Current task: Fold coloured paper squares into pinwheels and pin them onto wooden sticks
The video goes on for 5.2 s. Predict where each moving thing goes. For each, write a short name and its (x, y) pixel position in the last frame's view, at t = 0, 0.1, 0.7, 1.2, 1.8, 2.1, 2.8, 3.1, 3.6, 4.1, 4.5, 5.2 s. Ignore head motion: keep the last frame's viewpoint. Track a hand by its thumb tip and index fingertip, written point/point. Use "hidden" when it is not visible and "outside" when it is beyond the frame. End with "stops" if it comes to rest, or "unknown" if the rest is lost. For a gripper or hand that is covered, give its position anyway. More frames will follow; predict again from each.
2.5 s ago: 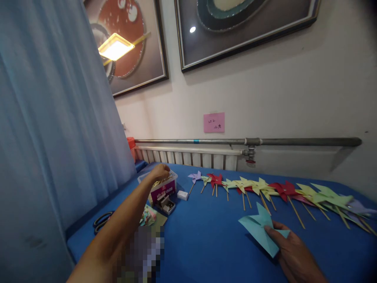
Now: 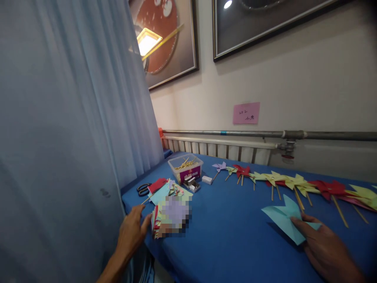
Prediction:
light blue paper pinwheel: (289, 219) (290, 218) (286, 218) (278, 221) (264, 229) (266, 230) (265, 230) (264, 230) (265, 228) (258, 221) (250, 214) (257, 220)
thin wooden stick: (145, 202) (146, 201) (166, 172) hidden hidden hidden hidden hidden hidden hidden hidden hidden
left hand: (149, 212)/(148, 204) (146, 206)/(145, 200) (165, 177)/(166, 180) (229, 194)/(229, 194) (265, 218)/(256, 219) (263, 220)/(255, 219) (263, 225)/(253, 221) (262, 225)/(254, 221) (263, 226)/(256, 223) (255, 219)/(254, 218) (248, 212)/(245, 211) (256, 219)/(253, 218)
right hand: (279, 217)/(296, 211) (279, 217)/(296, 213) (280, 217)/(293, 212) (272, 214)/(277, 213) (264, 221)/(265, 219) (266, 223)/(266, 219) (266, 226)/(264, 221) (266, 226)/(264, 220) (264, 224)/(264, 219) (269, 213)/(265, 217) (268, 225)/(258, 208) (261, 216)/(261, 220)

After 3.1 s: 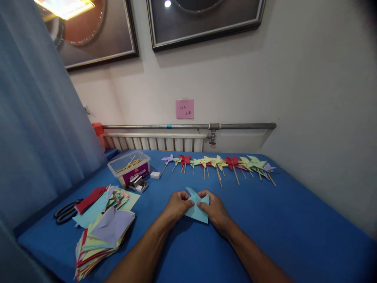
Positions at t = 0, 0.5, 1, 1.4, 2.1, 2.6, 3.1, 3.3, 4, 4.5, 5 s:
light blue paper pinwheel: (197, 206) (197, 205) (193, 201) (188, 197) (192, 200) (193, 200) (194, 200) (194, 200) (194, 200) (193, 203) (193, 205)
left hand: (195, 203)/(190, 202) (196, 204)/(191, 203) (191, 200)/(190, 199) (186, 196)/(184, 195) (192, 200)/(189, 199) (193, 200)/(191, 200) (198, 198)/(192, 200) (199, 198)/(192, 201) (197, 199)/(192, 200) (198, 201)/(190, 200) (198, 203)/(195, 202)
right hand: (198, 203)/(196, 198) (196, 202)/(196, 197) (199, 192)/(197, 195) (198, 202)/(192, 189) (194, 196)/(195, 199) (194, 198)/(197, 194) (195, 198)/(196, 187) (195, 199)/(195, 187) (195, 199)/(195, 188) (195, 200)/(193, 188) (194, 202)/(192, 189)

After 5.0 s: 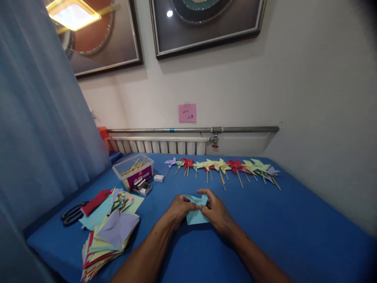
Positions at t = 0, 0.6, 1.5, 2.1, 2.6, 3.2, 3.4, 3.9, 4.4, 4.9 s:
light blue paper pinwheel: (197, 208) (188, 197) (193, 195) (191, 194) (192, 194) (193, 193) (194, 193) (192, 193) (193, 194) (196, 197)
left hand: (202, 207)/(199, 206) (189, 195)/(188, 194) (195, 197)/(189, 197) (193, 195)/(189, 195) (194, 195)/(189, 195) (195, 195)/(189, 196) (196, 195)/(189, 196) (195, 194)/(191, 196) (196, 195)/(192, 196) (201, 198)/(198, 198)
right hand: (198, 206)/(195, 192) (197, 207)/(191, 203) (198, 200)/(200, 207) (196, 200)/(194, 202) (196, 199)/(197, 205) (196, 198)/(197, 204) (197, 198)/(197, 204) (196, 198)/(196, 203) (198, 197)/(197, 203) (196, 195)/(195, 196)

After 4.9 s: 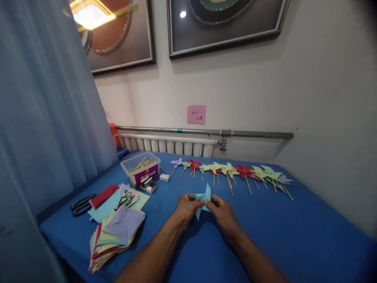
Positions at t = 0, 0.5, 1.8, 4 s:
stack of folded coloured papers: (117, 233) (117, 233) (117, 233) (124, 194)
left hand: (209, 201)/(205, 201) (204, 204)/(202, 205) (171, 245)/(174, 229) (129, 200)/(133, 193)

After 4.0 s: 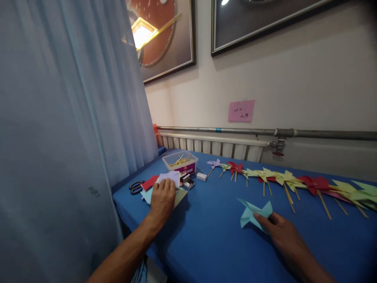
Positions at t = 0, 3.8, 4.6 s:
light blue paper pinwheel: (254, 215) (258, 215) (265, 213)
stack of folded coloured papers: (167, 186) (175, 194) (175, 194)
left hand: (171, 191)/(174, 186) (200, 178)/(198, 181) (229, 214)/(236, 220)
right hand: (252, 211)/(251, 215) (256, 210)/(252, 211) (263, 208)/(260, 209)

